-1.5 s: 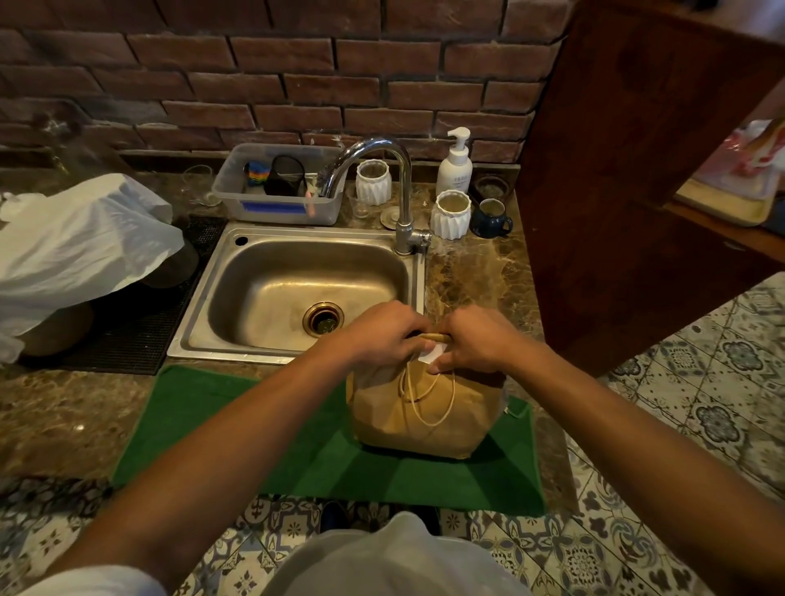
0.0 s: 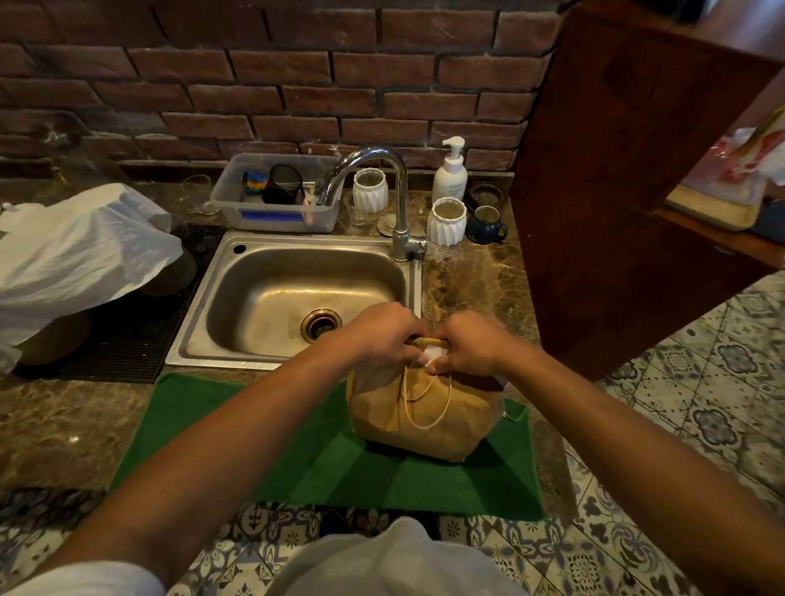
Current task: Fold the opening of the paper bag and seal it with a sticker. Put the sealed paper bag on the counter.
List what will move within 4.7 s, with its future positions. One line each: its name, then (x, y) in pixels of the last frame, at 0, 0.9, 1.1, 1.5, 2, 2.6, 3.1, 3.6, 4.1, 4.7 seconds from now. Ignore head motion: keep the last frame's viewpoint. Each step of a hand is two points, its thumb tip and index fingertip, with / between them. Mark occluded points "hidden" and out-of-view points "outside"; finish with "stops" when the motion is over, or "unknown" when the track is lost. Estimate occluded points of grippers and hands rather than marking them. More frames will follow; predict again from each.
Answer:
brown paper bag: (424, 403) (426, 402) (432, 401) (440, 396) (442, 394) (471, 379) (558, 423) outside hidden hidden
left hand: (431, 356)/(420, 348) (431, 358)/(415, 353) (432, 358)/(421, 350) (410, 354)/(393, 358) (390, 339)/(395, 345) (406, 313)/(411, 311) (518, 314)/(522, 319) outside unknown
right hand: (424, 367)/(435, 355) (422, 360)/(427, 345) (429, 368)/(435, 353) (454, 364)/(464, 361) (500, 352)/(504, 354) (554, 334)/(547, 337) (703, 434)/(691, 431) outside unknown

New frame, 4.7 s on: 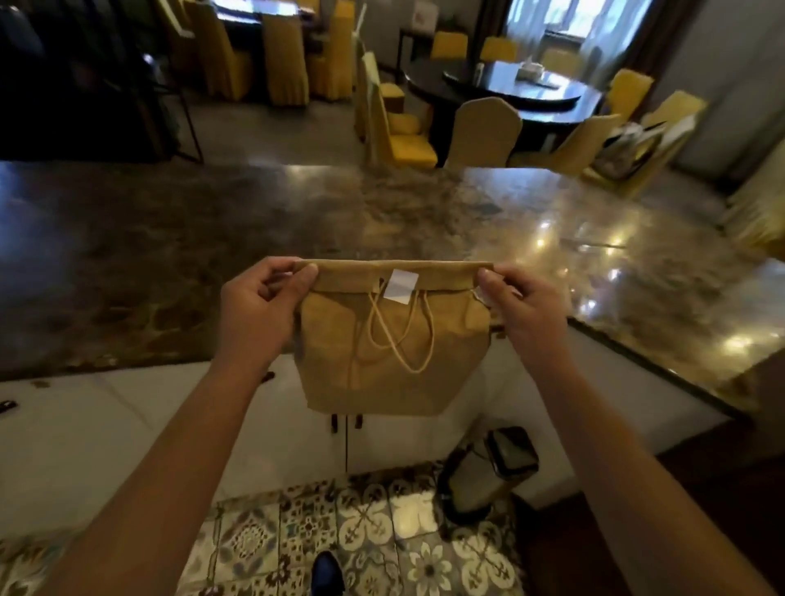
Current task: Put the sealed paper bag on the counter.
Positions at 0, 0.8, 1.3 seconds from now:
brown paper bag: (391, 335) (378, 180) (373, 186)
left hand: (310, 267)/(308, 261) (326, 131)/(326, 130) (323, 142)/(319, 138)
right hand: (484, 272)/(478, 275) (431, 130)/(427, 138) (420, 136)/(416, 143)

